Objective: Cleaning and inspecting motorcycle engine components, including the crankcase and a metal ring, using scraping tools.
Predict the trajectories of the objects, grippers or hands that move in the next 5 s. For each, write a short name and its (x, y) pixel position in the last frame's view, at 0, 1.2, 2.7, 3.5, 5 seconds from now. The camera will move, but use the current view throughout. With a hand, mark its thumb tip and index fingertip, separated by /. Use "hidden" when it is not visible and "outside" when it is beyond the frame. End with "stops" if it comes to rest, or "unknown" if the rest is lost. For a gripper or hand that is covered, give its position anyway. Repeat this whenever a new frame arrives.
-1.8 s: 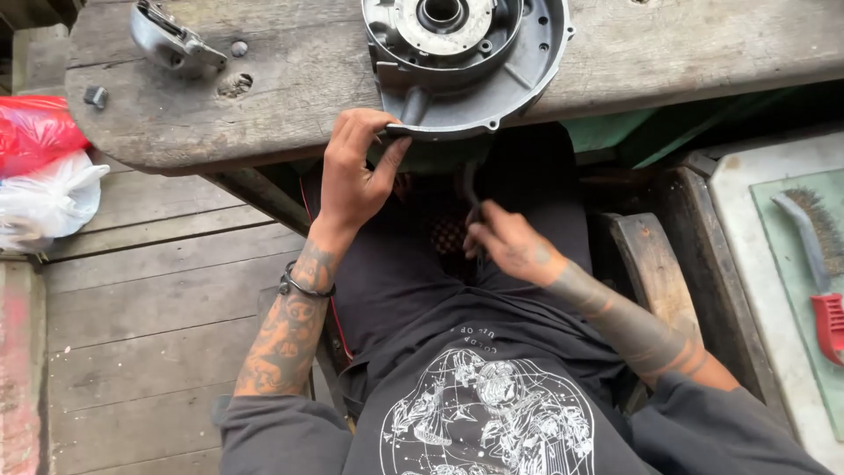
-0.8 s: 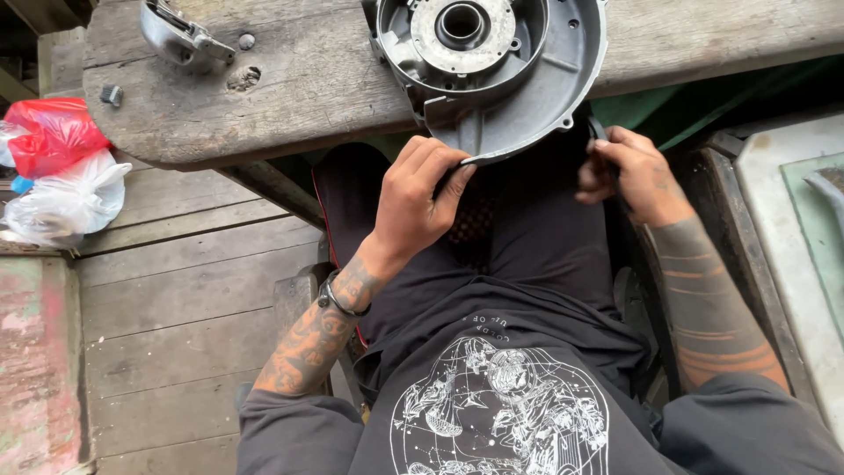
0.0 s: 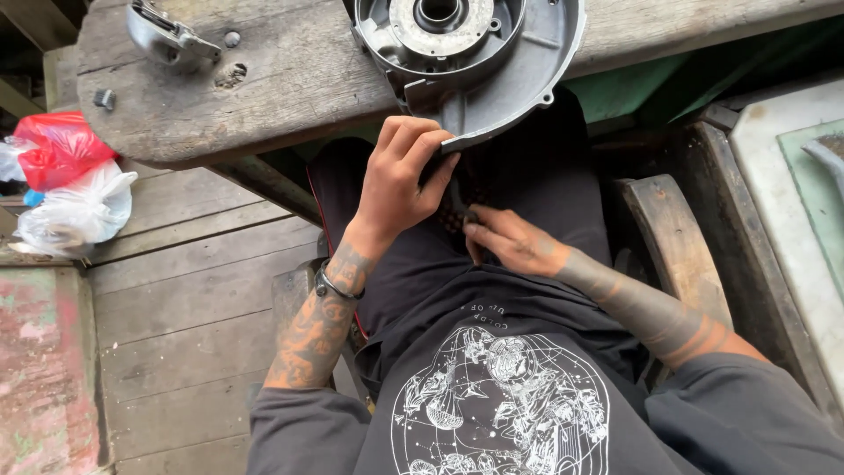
grey metal crankcase half: (458, 40) (433, 41) stops
small dark cleaning brush: (460, 202) (536, 141) (484, 144) (494, 124) (480, 146)
left hand: (461, 150)/(454, 138) (416, 224)/(410, 189) (420, 217)/(416, 184) stops
right hand: (468, 229)/(472, 243) (545, 162)/(517, 208) (491, 158)/(482, 202) (500, 138)/(483, 191) (492, 159)/(481, 201)

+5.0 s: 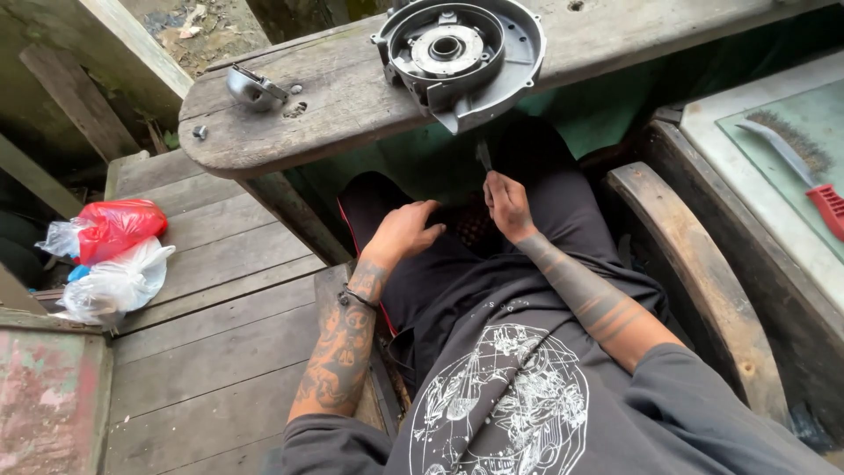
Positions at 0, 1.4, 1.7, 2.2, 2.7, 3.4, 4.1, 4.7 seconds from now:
small dark cleaning brush: (485, 160) (482, 132) (479, 148) (484, 129) (484, 129) (500, 116) (497, 118) (493, 135)
right hand: (496, 168)/(491, 205) (489, 144)/(481, 183) (485, 155)/(484, 193) (490, 142)/(485, 182) (489, 139)/(484, 179) (500, 135)/(493, 175) (500, 136)/(493, 174) (499, 141)/(491, 179)

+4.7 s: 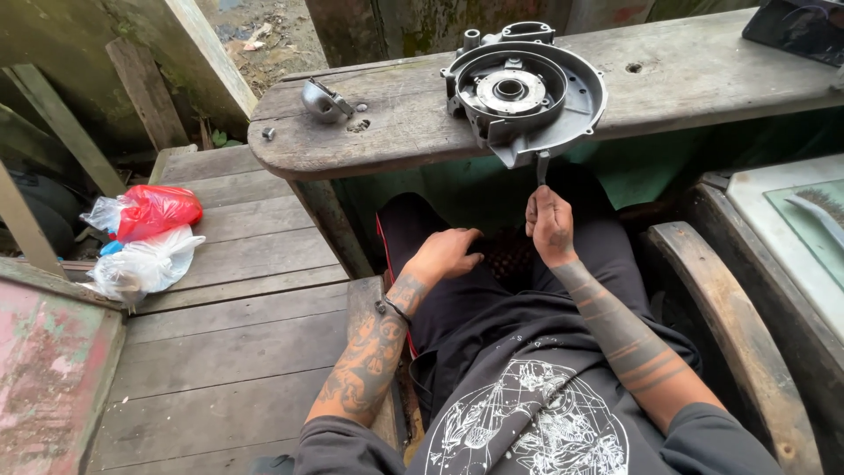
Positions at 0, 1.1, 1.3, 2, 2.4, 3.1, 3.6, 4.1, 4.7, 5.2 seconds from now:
small dark cleaning brush: (542, 173) (536, 174) (539, 167) (534, 174) (529, 176) (533, 172) (554, 155) (549, 170) (553, 174) (562, 170)
left hand: (479, 257)/(477, 237) (479, 257)/(477, 238) (479, 257)/(477, 238) (478, 256)/(477, 236) (478, 256)/(476, 236) (477, 256)/(473, 233) (476, 257)/(473, 233) (473, 254)/(472, 233) (478, 243)/(479, 220) (500, 236)/(504, 209)
right hand: (548, 180)/(533, 214) (539, 180)/(532, 218) (543, 175)/(531, 213) (539, 180)/(527, 220) (534, 183)/(523, 220) (540, 179)/(528, 215) (557, 171)/(539, 208) (555, 178)/(538, 210) (555, 180)/(540, 215) (565, 176)/(551, 207)

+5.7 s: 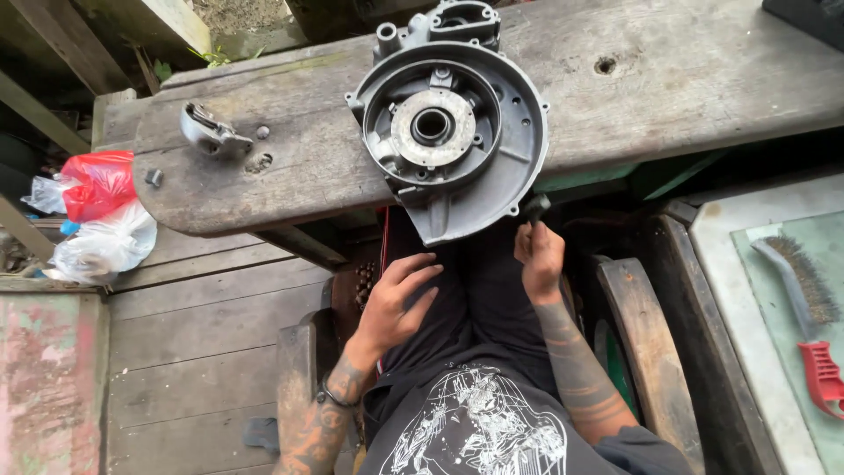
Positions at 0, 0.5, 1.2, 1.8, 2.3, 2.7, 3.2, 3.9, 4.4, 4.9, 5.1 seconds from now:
grey metal crankcase half: (442, 127) (442, 127) (442, 127) (444, 149) (460, 137) (441, 157) (437, 152) (445, 105) (450, 81) (450, 91) (450, 91)
small dark cleaning brush: (535, 212) (551, 194) (581, 232) (541, 241) (576, 216) (585, 201) (542, 270) (575, 129) (612, 77) (593, 83) (576, 85)
left hand: (435, 288)/(440, 265) (447, 276)/(422, 246) (417, 218)/(402, 201) (428, 102)/(415, 91) (405, 50)/(394, 51) (369, 97)/(354, 108) (360, 108)/(346, 118) (371, 164)/(341, 126) (385, 168)/(356, 127) (378, 173)/(359, 138) (354, 148)/(342, 115)
right hand: (540, 220)/(523, 256) (541, 209)/(531, 245) (576, 237)/(574, 250) (550, 231)/(552, 225) (536, 237)/(539, 216) (557, 221)/(558, 183) (503, 263)/(557, 207) (574, 138)/(577, 92) (596, 78)/(609, 37) (590, 93)/(592, 77) (587, 89)/(586, 78)

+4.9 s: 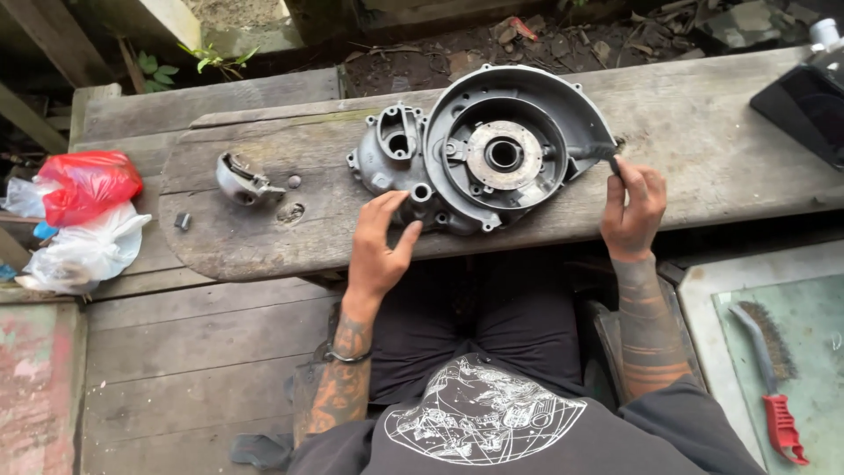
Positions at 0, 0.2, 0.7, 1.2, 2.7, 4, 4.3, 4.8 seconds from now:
grey metal crankcase half: (492, 150) (492, 150) (492, 150) (492, 150) (492, 134) stops
small dark cleaning brush: (613, 164) (600, 164) (618, 163) (593, 167) (575, 176) (574, 184) stops
left hand: (421, 224)/(407, 192) (401, 200)/(395, 171) (393, 107)/(392, 72) (406, 120)/(408, 97) (414, 108)/(411, 80) (410, 106)/(409, 83) stops
right hand: (610, 172)/(612, 157) (610, 170)/(608, 159) (620, 169)/(620, 156) (582, 167)/(594, 165) (577, 180)/(584, 178) (571, 187)/(580, 181) (569, 183)/(579, 179) (564, 183)/(573, 178)

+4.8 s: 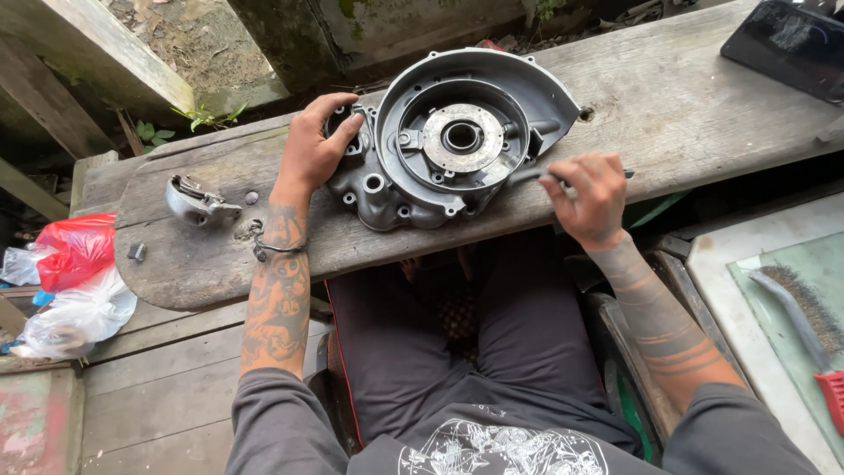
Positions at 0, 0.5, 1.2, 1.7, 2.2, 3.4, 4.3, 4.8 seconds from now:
small dark cleaning brush: (541, 174) (536, 181) (512, 199) (493, 207) (486, 203) (500, 207) (545, 168) (549, 167)
right hand: (536, 176)/(545, 170) (527, 187)/(537, 175) (513, 200)/(519, 194) (502, 211)/(514, 214) (499, 207)/(512, 213) (508, 201)/(512, 196) (539, 167)/(547, 165) (540, 172)/(548, 166)

